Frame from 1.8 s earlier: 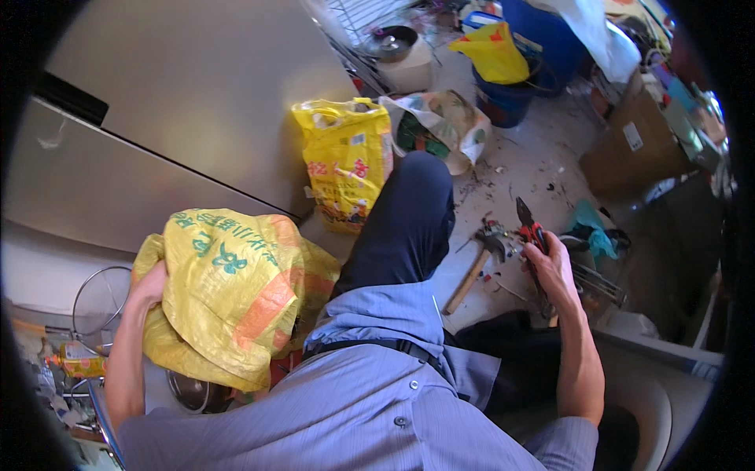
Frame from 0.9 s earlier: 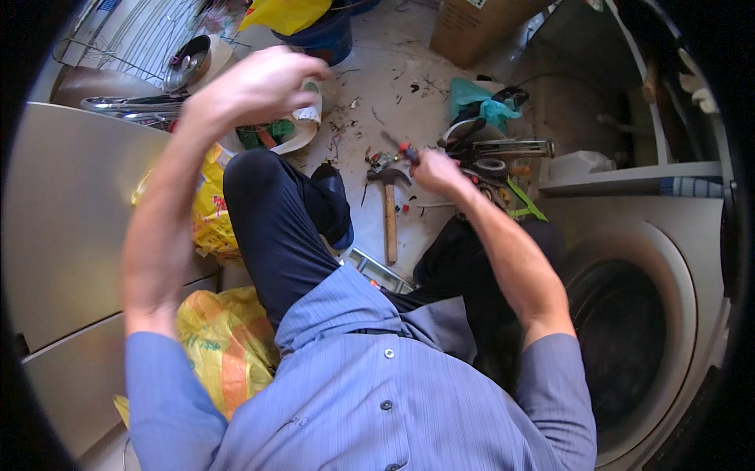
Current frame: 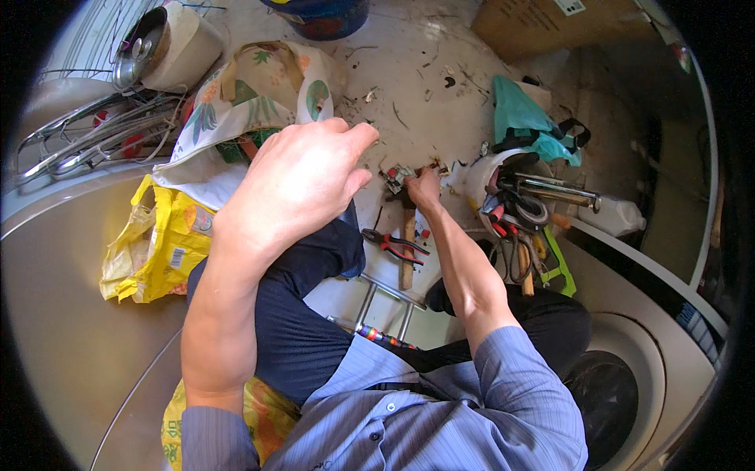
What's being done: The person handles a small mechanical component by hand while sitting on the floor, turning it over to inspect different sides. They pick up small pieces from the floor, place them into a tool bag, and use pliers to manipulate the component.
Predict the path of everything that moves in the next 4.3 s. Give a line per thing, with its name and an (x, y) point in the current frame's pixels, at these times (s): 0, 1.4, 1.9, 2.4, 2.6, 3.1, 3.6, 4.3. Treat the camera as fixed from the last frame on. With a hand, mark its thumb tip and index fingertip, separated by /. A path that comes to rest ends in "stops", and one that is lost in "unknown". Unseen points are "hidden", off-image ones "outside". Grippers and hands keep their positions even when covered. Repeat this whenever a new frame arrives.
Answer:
white plastic breaker casing: (399, 179) (510, 227) (507, 232) (507, 246) (506, 246) (506, 233) (492, 237) (504, 243)
left hand: (355, 175)/(362, 138) (448, 200)/(448, 180) (451, 199)/(451, 179) (458, 211)/(456, 193) (457, 208)/(463, 188) (458, 204)/(462, 187) (451, 201)/(453, 185) (454, 212)/(460, 190)
right hand: (405, 174)/(416, 169) (498, 213)/(493, 194) (487, 217)/(481, 193) (502, 199)/(482, 204) (501, 197)/(484, 200) (469, 225)/(478, 182) (474, 210)/(464, 190) (480, 213)/(477, 189)

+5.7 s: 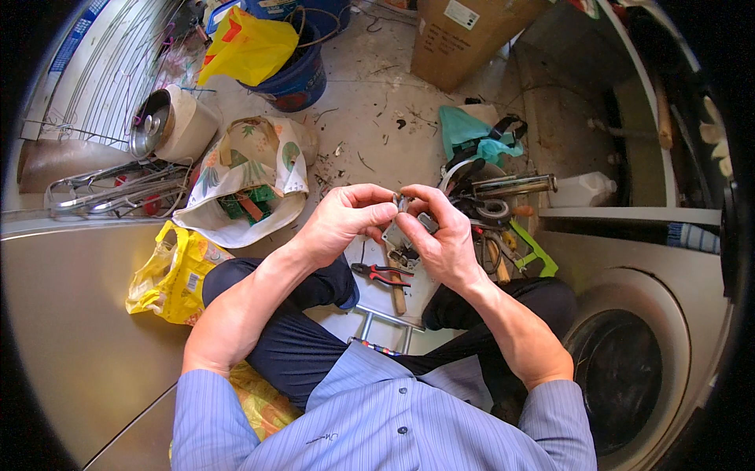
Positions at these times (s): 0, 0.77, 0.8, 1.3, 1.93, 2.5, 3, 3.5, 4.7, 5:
white plastic breaker casing: (412, 239) (408, 251) (409, 251) (288, 258) outside hidden hidden hidden hidden hidden
left hand: (392, 206)/(400, 200) (399, 237)/(406, 212) (400, 238)/(407, 213) (271, 244)/(284, 223) outside outside (414, 241)/(423, 220) (408, 222)/(409, 207) (383, 198)/(389, 174) (379, 195)/(385, 169)
right hand: (401, 218)/(407, 192) (410, 210)/(404, 204) (412, 209)/(405, 205) (394, 186)/(388, 183) (408, 182)/(413, 187) (494, 139)/(494, 128) (508, 199)/(505, 197) (510, 213)/(504, 207) (514, 211)/(512, 207) (512, 210)/(512, 208)

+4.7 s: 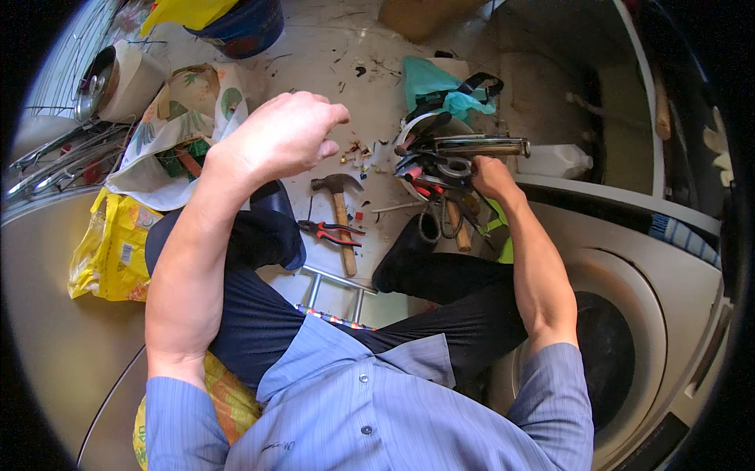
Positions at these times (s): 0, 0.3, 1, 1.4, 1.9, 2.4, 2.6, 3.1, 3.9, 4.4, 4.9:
small finned metal block with red sides: hidden hidden hidden hidden hidden hidden hidden (417, 169) (400, 180) (391, 187) (388, 192)
left hand: (327, 147)/(337, 119) (322, 143)/(332, 113) (293, 110)/(297, 79) (278, 87)/(277, 59) (274, 89)/(272, 63) (267, 95)/(267, 67) (281, 92)/(282, 65) (398, 177)/(405, 161) (395, 188)/(394, 171) (389, 197)/(389, 179) (388, 201)/(392, 182)
right hand: (479, 172)/(477, 168) (477, 171)/(477, 168) (475, 168)/(472, 165) (479, 166)/(477, 158) (481, 167)/(482, 166) (479, 168)/(479, 170) (477, 158)/(477, 157) (441, 166)/(420, 154) (417, 176)/(388, 155) (404, 179)/(387, 184) (402, 187)/(384, 193)

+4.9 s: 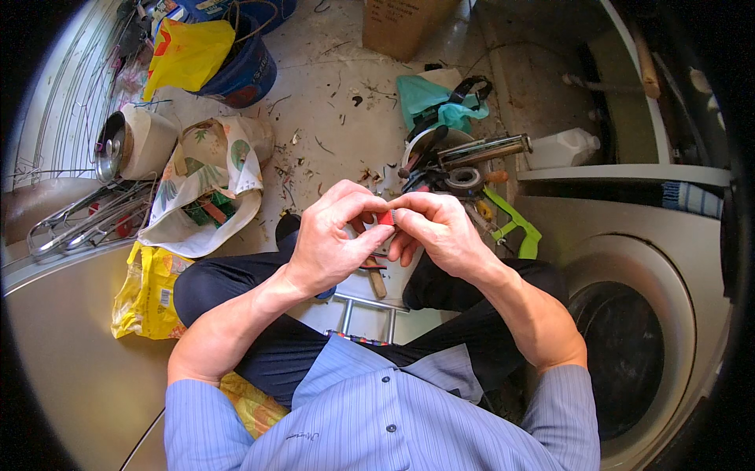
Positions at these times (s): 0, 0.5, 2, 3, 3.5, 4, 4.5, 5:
left hand: (386, 227)/(386, 209) (383, 231)/(382, 210) (383, 229)/(382, 206) (373, 222)/(372, 213) (373, 227)/(375, 214) (377, 224)/(381, 213) (367, 206)/(378, 210) (368, 214)/(375, 217)
right hand: (397, 212)/(384, 220) (399, 212)/(380, 217) (403, 201)/(382, 215) (389, 226)/(379, 206) (385, 233)/(380, 209) (383, 236)/(387, 207) (389, 226)/(378, 204) (391, 221)/(377, 210)

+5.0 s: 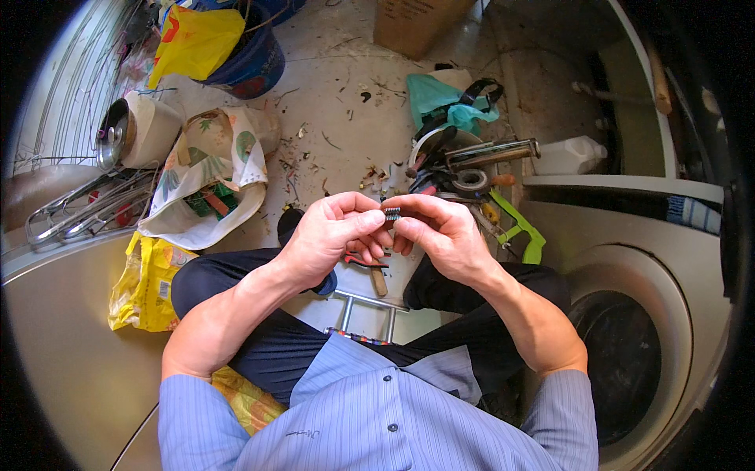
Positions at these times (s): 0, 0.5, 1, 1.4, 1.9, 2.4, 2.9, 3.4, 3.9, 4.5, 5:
small finned metal block with red sides: (392, 214) (392, 212) (390, 219) (392, 217) (505, 170) (494, 185) (493, 184) hidden hidden hidden hidden
small finned metal block with red sides: hidden hidden hidden hidden hidden hidden hidden (378, 239) (378, 239) (373, 237) (321, 245)
left hand: (378, 213)/(385, 216) (378, 213)/(385, 222) (377, 214)/(387, 217) (379, 214)/(395, 220) (410, 234)/(413, 234) (403, 243)/(408, 244) (398, 246)/(402, 245) (306, 125)/(315, 120) (259, 83)/(265, 84) (291, 106)/(294, 103) (343, 138)/(342, 131)
right hand: (401, 222)/(387, 210) (400, 222)/(392, 210) (400, 227)/(394, 213) (399, 222)/(398, 207) (502, 176)/(503, 165) (497, 192)/(496, 182) (498, 189)/(494, 176) (495, 167)/(497, 158) (407, 265)/(408, 262) (382, 239)/(391, 238) (366, 227)/(364, 215)

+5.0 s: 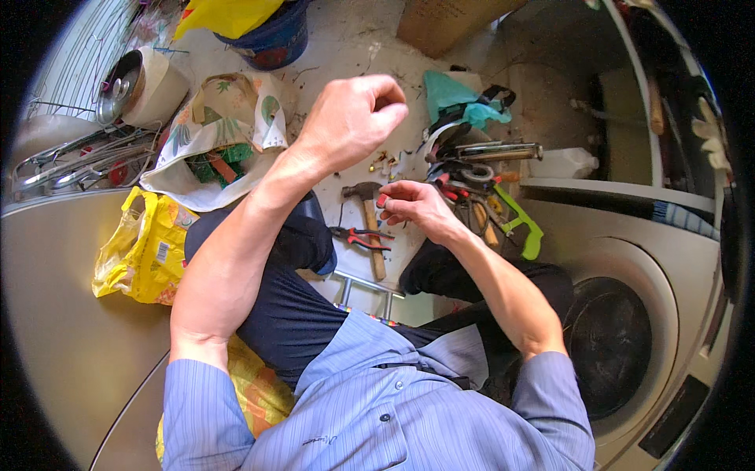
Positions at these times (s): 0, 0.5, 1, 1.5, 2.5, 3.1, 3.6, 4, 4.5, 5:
small finned metal block with red sides: (382, 200) (468, 179) (512, 181) (492, 186) (509, 177) (494, 179) (494, 180) (493, 174) stops
left hand: (401, 109)/(395, 104) (409, 154)/(402, 146) (455, 197)/(451, 196) (447, 197)/(440, 199) (434, 211)/(426, 207) (423, 223)/(420, 216) (418, 231)/(413, 222) (400, 149)/(396, 139) (393, 142)/(389, 131) (394, 149)/(396, 136)
right hand: (387, 204)/(381, 193) (461, 172)/(453, 157) (475, 190)/(464, 176) (460, 200)/(457, 181) (507, 176)/(509, 173) (497, 180)/(498, 174) (500, 178)/(500, 166) (430, 177)/(425, 168) (384, 220)/(388, 219) (380, 220)/(382, 219)

